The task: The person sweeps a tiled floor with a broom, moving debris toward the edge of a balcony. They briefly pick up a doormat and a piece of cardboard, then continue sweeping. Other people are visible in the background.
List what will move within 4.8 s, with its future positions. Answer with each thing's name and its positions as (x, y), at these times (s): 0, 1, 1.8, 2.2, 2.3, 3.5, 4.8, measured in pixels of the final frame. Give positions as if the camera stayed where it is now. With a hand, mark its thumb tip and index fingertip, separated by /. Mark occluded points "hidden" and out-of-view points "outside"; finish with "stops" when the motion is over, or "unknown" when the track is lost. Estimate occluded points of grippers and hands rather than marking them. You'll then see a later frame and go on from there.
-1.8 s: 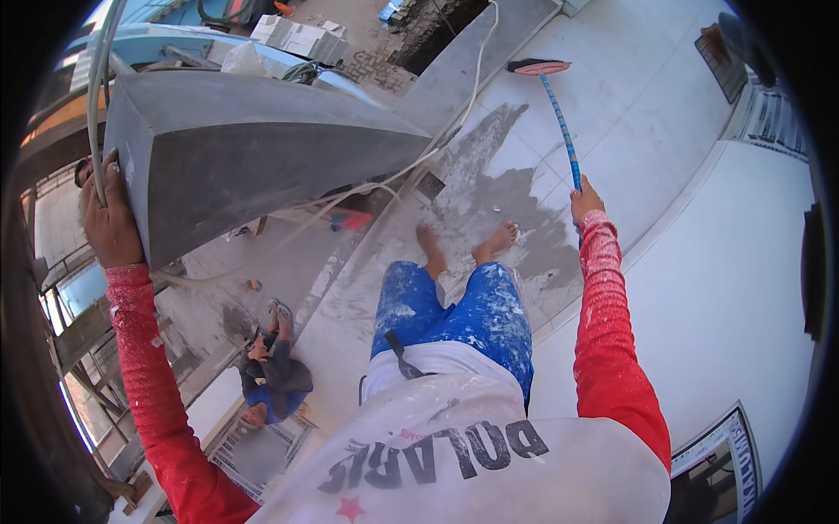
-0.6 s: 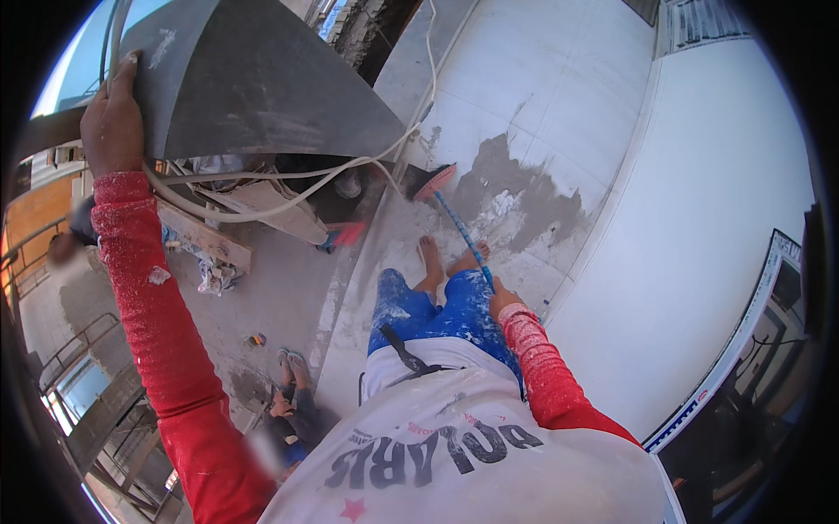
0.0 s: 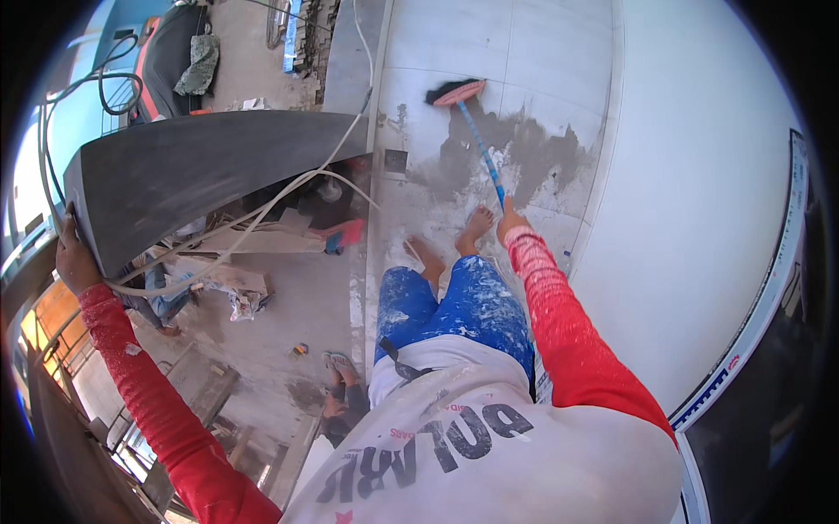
broom with blue handle and pink head: (480, 144) (512, 228) (528, 247) (586, 121) (589, 130) (588, 200) (476, 255)
left hand: (68, 219)/(69, 206) (70, 209)/(72, 202) (69, 205)/(72, 199) (64, 209)/(67, 200) (66, 208)/(68, 205) (59, 216)/(55, 207) (48, 201)/(43, 191)
right hand: (502, 219)/(508, 194) (525, 315)/(530, 294) (526, 327)/(534, 309) (580, 186)/(588, 174) (582, 187)/(590, 175) (571, 265)/(583, 256) (472, 341)/(486, 326)

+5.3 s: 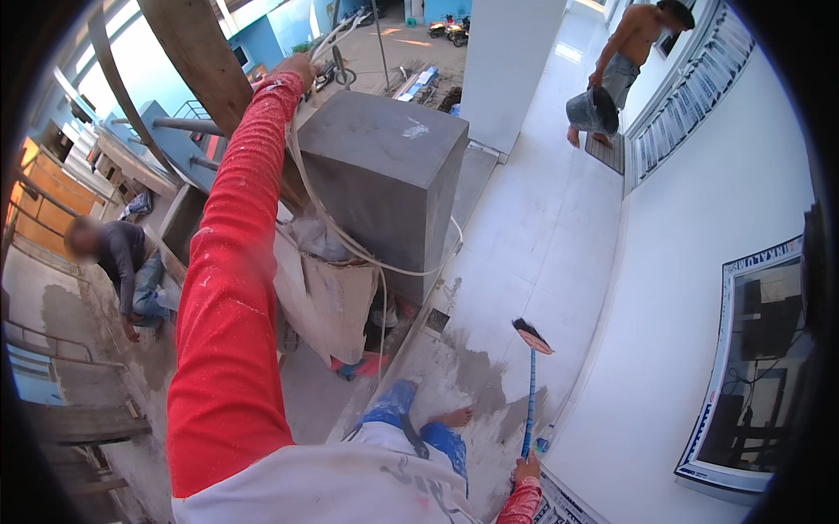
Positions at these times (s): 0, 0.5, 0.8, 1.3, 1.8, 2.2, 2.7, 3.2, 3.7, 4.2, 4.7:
broom with blue handle and pink head: (532, 393) (515, 420) (515, 418) (528, 348) (472, 408) (468, 294) (411, 395) (439, 386) (480, 370) (477, 409) (434, 436)
left hand: (320, 64)/(304, 70) (336, 91)/(326, 106) (355, 93)/(324, 98) (344, 84)/(318, 85) (345, 75)/(325, 84) (357, 78)/(340, 82) (366, 77)/(350, 76) (351, 69)/(341, 73) (344, 63)/(334, 69) (335, 56)/(328, 63) unknown
right hand: (521, 456)/(533, 445) (491, 475)/(499, 471) (488, 470)/(496, 467) (507, 383)/(515, 377) (464, 469)/(475, 453) (459, 332)/(465, 327) (410, 454)/(418, 438) (413, 440)/(429, 426) (463, 404)/(455, 415) (446, 460)/(463, 449) (387, 483)/(404, 472)

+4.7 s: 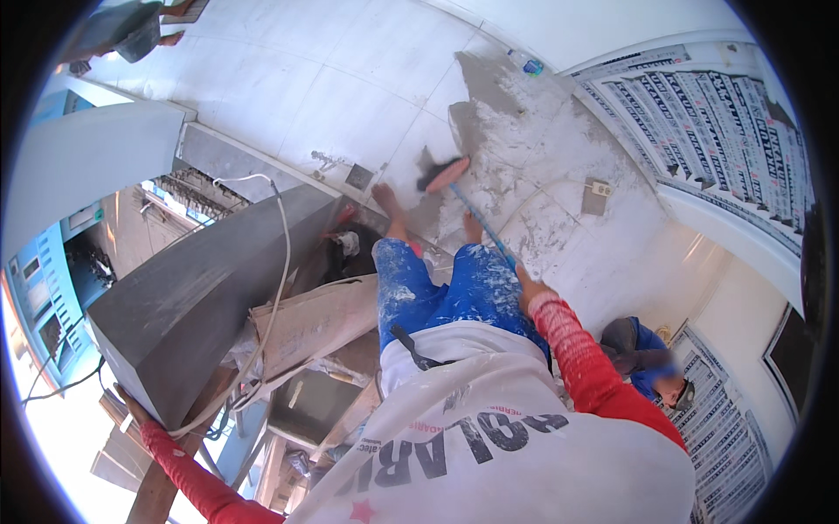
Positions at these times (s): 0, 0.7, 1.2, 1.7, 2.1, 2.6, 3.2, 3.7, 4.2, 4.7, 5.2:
broom with blue handle and pink head: (480, 220) (470, 175) (444, 36) (523, 199) (433, 25) outside (443, 11) (473, 24) (524, 86) (494, 102) (440, 236)
right hand: (528, 293)/(520, 265) (505, 257)/(509, 233) (475, 93)/(478, 81) (548, 283)/(553, 265) (485, 96)/(493, 97) outside (496, 48)/(500, 42) (508, 71)/(510, 68) (516, 163)/(522, 163) (466, 160)/(477, 153) (387, 294)/(399, 292)

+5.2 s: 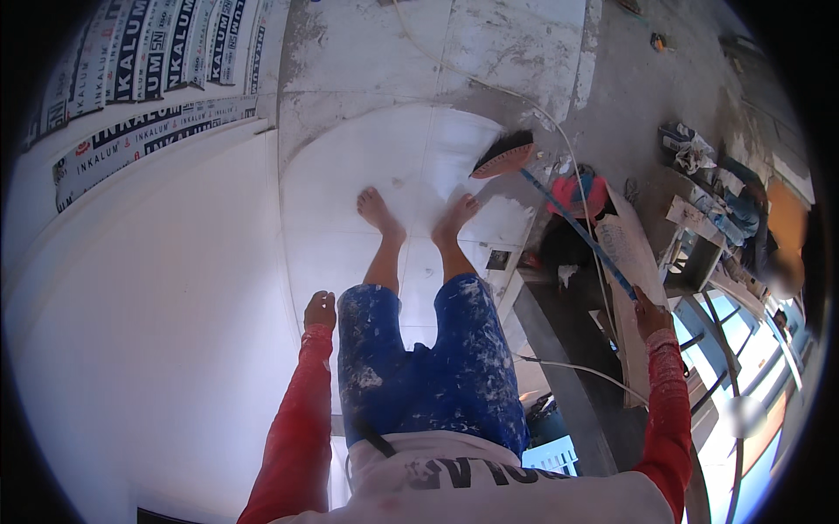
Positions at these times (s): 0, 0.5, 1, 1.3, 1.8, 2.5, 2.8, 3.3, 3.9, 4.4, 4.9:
broom with blue handle and pink head: (572, 220) (546, 183) (621, 256) (510, 251) (609, 276) (590, 245) (551, 202) (587, 254) (581, 253) (584, 253) (596, 273)
power strip on a small board with white cord: outside outside outside outside outside outside outside outside outside outside (686, 180)
left hand: (331, 292)/(327, 292) (335, 314)/(332, 315) (373, 365)/(370, 368) (376, 359)/(375, 360) (369, 388)/(364, 390) (360, 371)/(355, 374) (365, 298)/(357, 301) (396, 126)/(377, 130) (391, 29)/(374, 43) (419, 2)/(417, 7) (666, 160)/(661, 152)
right hand: (637, 306)/(635, 286) (603, 254)/(602, 238) (664, 318)/(664, 302) (577, 292)/(574, 275) (653, 330)/(655, 315) (639, 314)/(641, 300) (606, 271)/(605, 260) (617, 336)/(616, 331) (636, 316)/(633, 322) (628, 317)/(627, 325) (606, 332)/(603, 339)

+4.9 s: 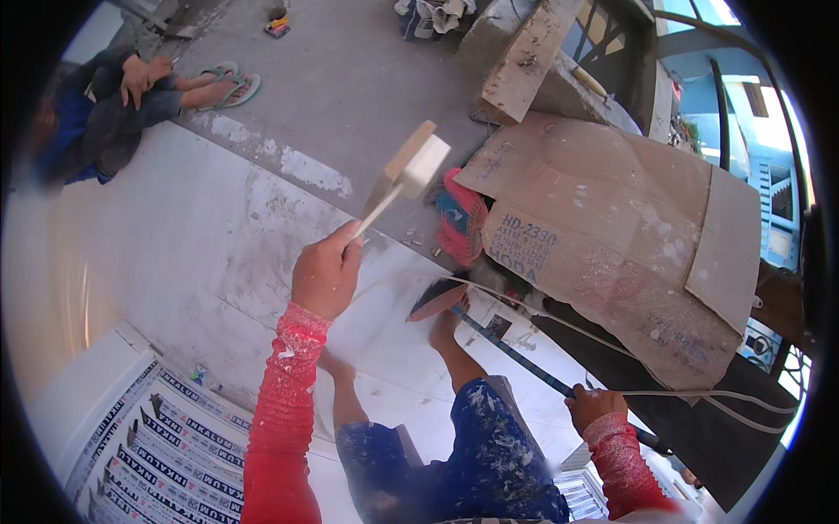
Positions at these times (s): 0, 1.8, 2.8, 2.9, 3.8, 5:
broom with blue handle and pink head: (511, 352) (372, 473) (304, 448) (300, 444) (127, 346) (162, 368)
power strip on a small board with white cord: (412, 164) (369, 422) hidden hidden hidden hidden
clear plastic water bottle with blue label: (201, 375) (201, 375) (201, 375) (201, 375) (201, 375) (212, 397)
left hand: (358, 242)/(354, 227) (427, 475)/(433, 470) (431, 471)/(438, 466) (425, 470)/(432, 465) (291, 430)/(296, 434) (250, 392)/(257, 395)
right hand: (571, 402)/(583, 396) (386, 448)/(379, 438) (295, 422)/(288, 409) (293, 423)/(287, 410) (151, 359)/(147, 342) (179, 379)/(174, 361)

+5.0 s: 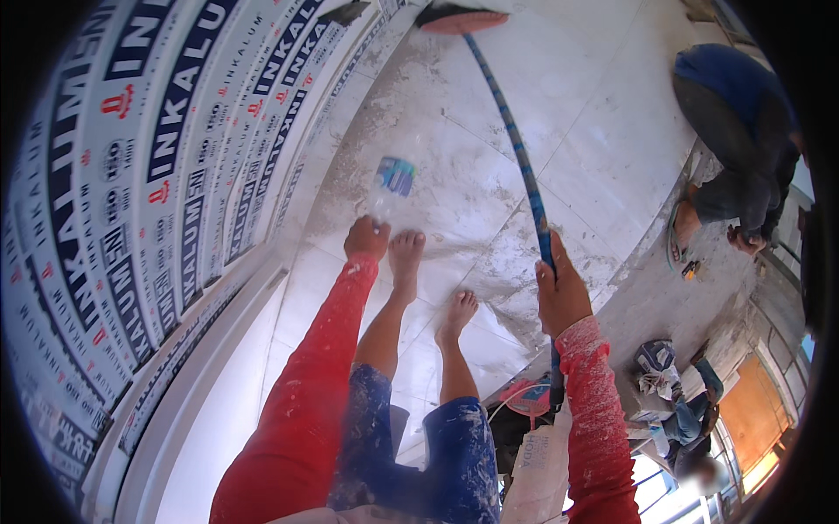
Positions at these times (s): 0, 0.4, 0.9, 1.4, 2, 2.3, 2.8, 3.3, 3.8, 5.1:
broom with blue handle and pink head: (516, 144) (591, 214) (485, 204) (462, 157) (373, 289) (359, 361) (493, 268) (412, 303) (523, 257) (365, 384)
clear plastic water bottle with blue label: (393, 178) (316, 363) (361, 437) (351, 435) (344, 433) (346, 437) (339, 433) (341, 421) (336, 430) hidden
left hand: (384, 225)/(372, 226) (329, 389)/(323, 393) (376, 447)/(375, 451) (368, 443)/(373, 448) (368, 441)/(371, 440) (366, 447)/(372, 449) (356, 445)/(358, 446) (356, 432)/(359, 430) (350, 437)/(357, 441) unknown
right hand: (546, 267)/(556, 236) (620, 362)/(625, 328) (524, 311)/(533, 268) (493, 270)/(505, 224) (431, 397)/(441, 350) (443, 465)/(444, 427) (530, 404)/(548, 357) (475, 412)/(481, 366) (556, 377)/(573, 327) (401, 434)/(404, 400)

